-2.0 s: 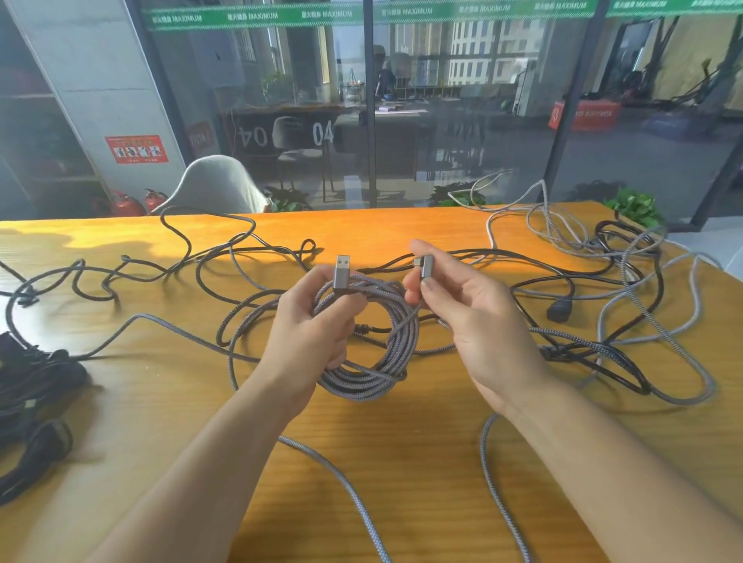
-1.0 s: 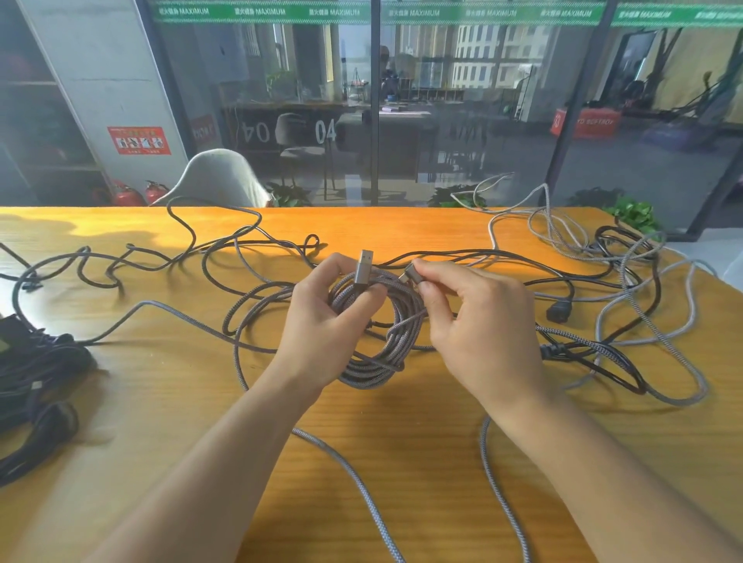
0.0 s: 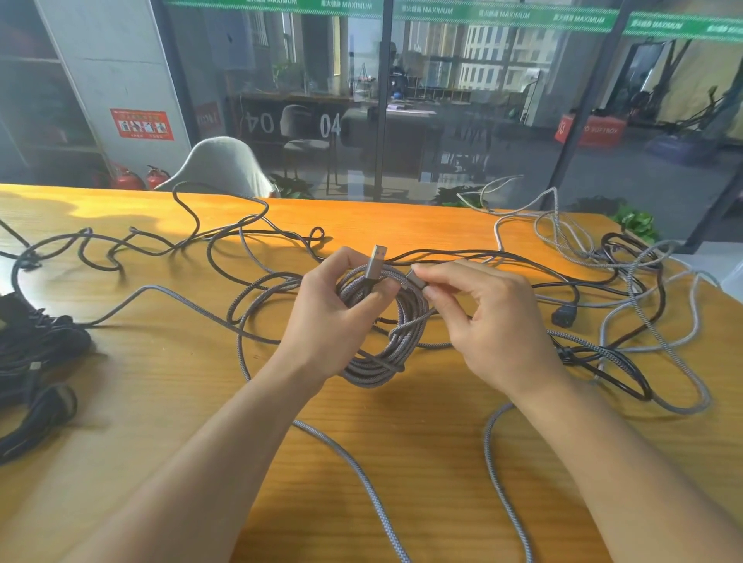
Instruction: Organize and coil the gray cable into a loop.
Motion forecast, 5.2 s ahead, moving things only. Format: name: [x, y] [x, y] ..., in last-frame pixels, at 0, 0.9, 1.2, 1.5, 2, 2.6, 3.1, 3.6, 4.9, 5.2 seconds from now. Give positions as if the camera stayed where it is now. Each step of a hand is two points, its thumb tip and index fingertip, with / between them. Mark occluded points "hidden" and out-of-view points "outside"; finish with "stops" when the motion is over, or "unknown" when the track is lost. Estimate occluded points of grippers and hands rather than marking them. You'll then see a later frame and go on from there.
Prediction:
coiled gray braided USB cable: [383, 326] [382, 332] [380, 340] [379, 338] [382, 341] [381, 330] [382, 325] [398, 338] [382, 303] [292, 327]
left hand: [393, 277]/[383, 284] [402, 282]/[390, 281] [378, 277]/[377, 286] [381, 272]/[381, 287] [381, 276]/[383, 294] [383, 266]/[390, 280] [383, 265]/[375, 286] [401, 283]/[406, 290] [360, 275]/[360, 245] [237, 311]/[242, 272]
right hand: [431, 286]/[417, 266] [410, 293]/[412, 265] [413, 303]/[397, 275] [406, 291]/[407, 272] [397, 294]/[400, 283] [422, 275]/[413, 267] [456, 257]/[443, 254] [398, 309]/[404, 266] [418, 278]/[414, 252] [321, 289]/[320, 255]

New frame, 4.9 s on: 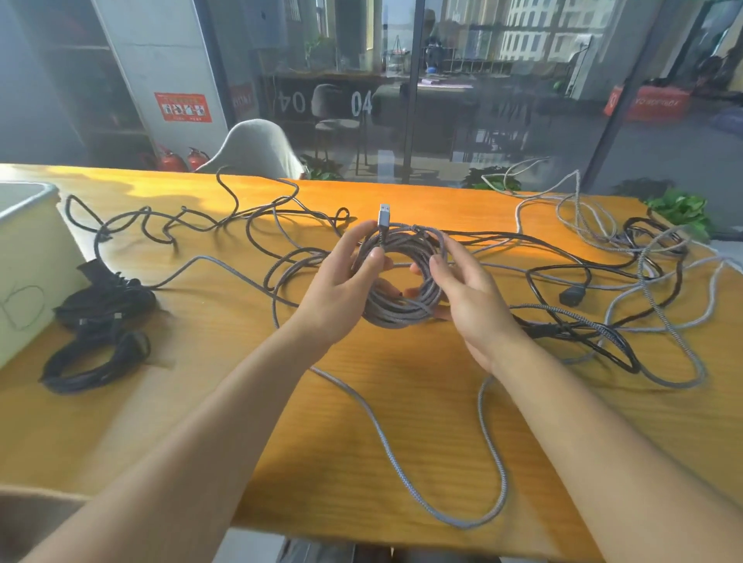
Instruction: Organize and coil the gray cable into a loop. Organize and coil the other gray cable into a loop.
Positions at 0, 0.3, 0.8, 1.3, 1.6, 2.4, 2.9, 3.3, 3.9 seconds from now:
coiled gray braided USB cable: [398, 276] [319, 292] [219, 355] [198, 346] [179, 328] stops
gray braided cable with angled plug: [377, 424] [377, 424] [377, 424] [377, 424] [377, 424] [377, 424] [377, 424] [377, 424] [383, 375]
black power cord: [569, 332] [569, 332] [569, 332] [569, 332] [569, 332] [569, 332] [575, 327] [605, 319] [596, 301]
left hand: [377, 250]/[379, 224] [275, 276]/[279, 245] [159, 342]/[168, 302] [148, 341]/[145, 303] [130, 334]/[105, 303] [304, 286]/[289, 247] [419, 271]/[410, 239] [422, 296]/[419, 252] [380, 257]/[362, 234]
right hand: [430, 255]/[429, 232] [344, 261]/[344, 232] [221, 351]/[237, 289] [175, 375]/[214, 296] [152, 353]/[189, 286] [367, 285]/[352, 270] [459, 289]/[453, 289] [494, 281]/[492, 273] [435, 288]/[428, 254]

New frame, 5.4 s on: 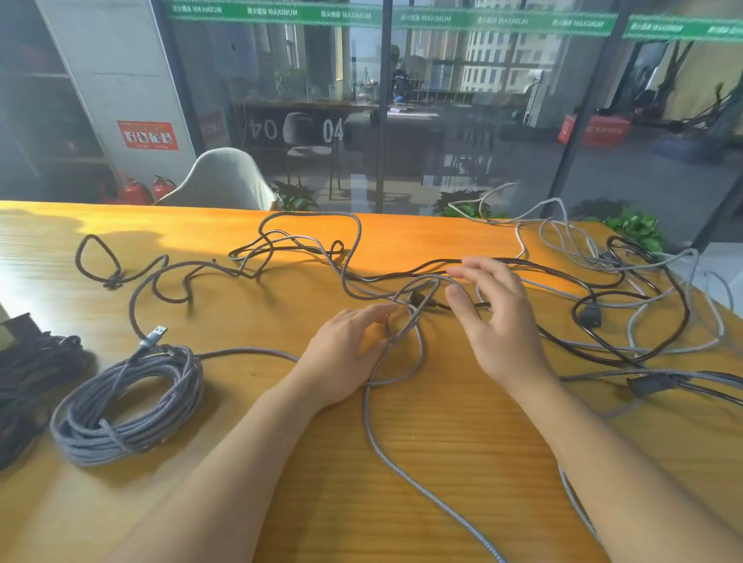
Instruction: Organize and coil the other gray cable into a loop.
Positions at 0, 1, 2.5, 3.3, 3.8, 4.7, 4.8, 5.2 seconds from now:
gray braided cable with angled plug: [374, 389] [388, 348] [281, 353] [279, 358] [288, 357] [394, 340] [402, 336] [374, 329]
left hand: [382, 338]/[395, 302] [303, 293]/[289, 272] [225, 291]/[226, 276] [264, 314]/[275, 283] [195, 259]/[207, 244] [373, 361]/[363, 369] [369, 371]/[363, 375] [319, 231]/[341, 242]
right hand: [450, 285]/[447, 272] [450, 333]/[443, 325] [287, 320]/[289, 324] [271, 299]/[263, 272] [303, 308]/[297, 283] [448, 284]/[446, 267] [457, 276]/[458, 260] [444, 289]/[454, 323]

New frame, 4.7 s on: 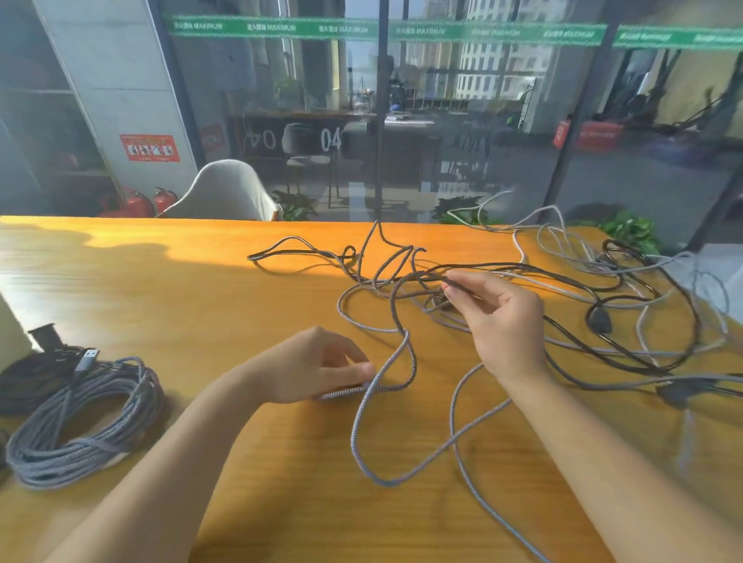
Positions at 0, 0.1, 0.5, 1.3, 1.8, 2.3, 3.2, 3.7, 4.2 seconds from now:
gray braided cable with angled plug: [401, 345] [407, 341] [378, 337] [393, 346] [404, 325] [380, 348] [436, 309] [402, 331] [383, 344]
left hand: [380, 366]/[371, 373] [376, 375]/[371, 380] [327, 243]/[347, 253] [354, 261]/[397, 265] [364, 276]/[418, 306] [358, 264]/[413, 270] [406, 294]/[444, 341] [393, 289]/[436, 309] [375, 278]/[422, 287]
right hand: [449, 290]/[447, 274] [458, 283]/[458, 268] [446, 295]/[456, 328] [398, 334]/[396, 350] [424, 311]/[412, 324] [392, 345]/[389, 367] [447, 288]/[486, 315] [404, 316]/[407, 343] [384, 346]/[397, 370]

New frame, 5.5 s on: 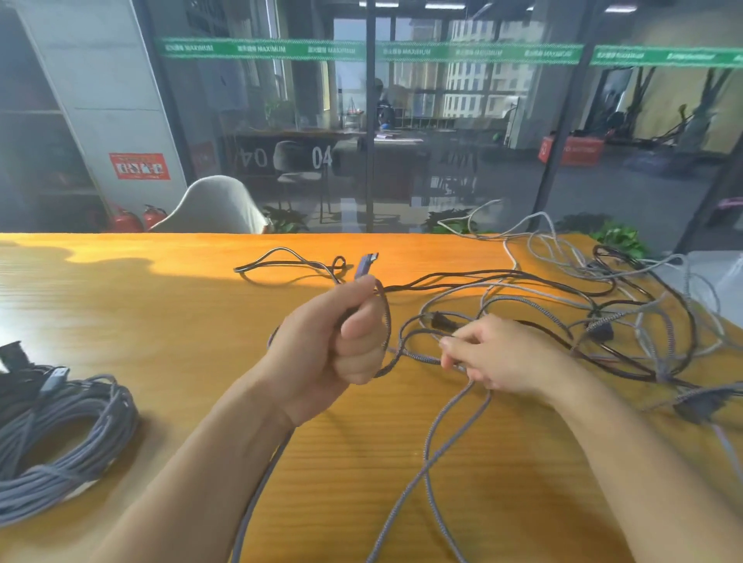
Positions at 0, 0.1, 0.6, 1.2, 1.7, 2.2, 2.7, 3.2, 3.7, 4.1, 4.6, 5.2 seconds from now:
gray braided cable with angled plug: [397, 354] [415, 336] [413, 337] [372, 335] [383, 321] [363, 336] [348, 343] [372, 359] [364, 372] [368, 357] [416, 344] [405, 346]
left hand: [377, 286]/[343, 334] [400, 310]/[371, 357] [401, 305]/[394, 364] [343, 278]/[381, 316] [376, 285]/[390, 345] [365, 276]/[423, 312] [337, 262]/[373, 295] [353, 274]/[346, 317] [330, 271]/[327, 315] [335, 266]/[323, 310] [435, 342]/[411, 384] [390, 288]/[389, 353]
right hand: [441, 340]/[447, 372] [436, 324]/[448, 353] [421, 321]/[394, 297] [385, 340]/[392, 355] [392, 324]/[397, 322] [370, 362]/[382, 367] [372, 367]/[372, 410] [390, 375]/[426, 380] [471, 353]/[491, 401] [445, 346]/[456, 379] [437, 297]/[430, 335] [403, 333]/[391, 302]

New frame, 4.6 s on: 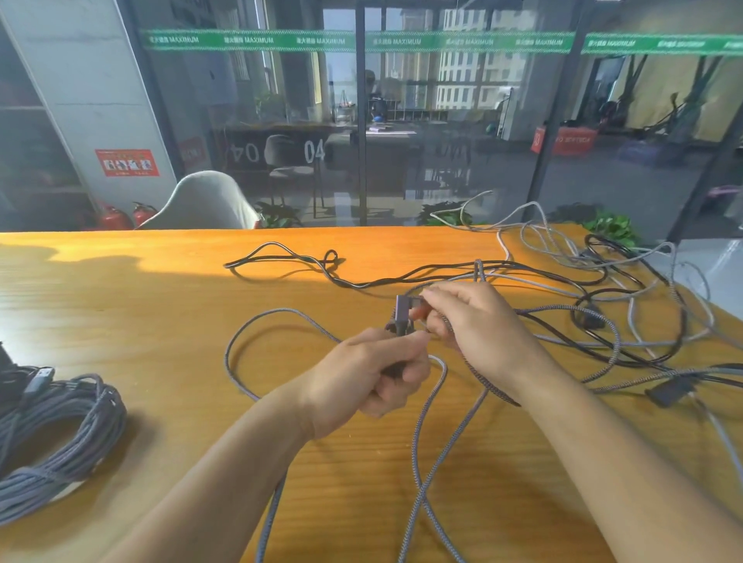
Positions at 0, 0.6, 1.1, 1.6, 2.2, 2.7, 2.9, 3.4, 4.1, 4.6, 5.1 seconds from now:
gray braided cable with angled plug: [406, 337] [395, 339] [330, 338] [369, 344] [406, 352] [392, 322] [380, 320] [363, 323] [340, 342] [361, 345] [373, 348]
left hand: [426, 333]/[402, 376] [379, 280]/[379, 346] [322, 264]/[317, 316] [341, 259]/[330, 308] [388, 292]/[367, 345] [406, 322]/[380, 367] [394, 313]/[374, 359] [366, 281]/[344, 334] [345, 263]/[345, 304] [339, 258]/[327, 305] [350, 266]/[331, 316]
right hand: [427, 289]/[421, 327] [393, 326]/[381, 295] [367, 374]/[355, 364] [362, 384]/[390, 393] [421, 328]/[464, 351] [434, 311]/[413, 325] [418, 320]/[393, 310] [383, 344]/[357, 321] [354, 399]/[349, 440] [362, 370]/[413, 385] [458, 350]/[484, 381]

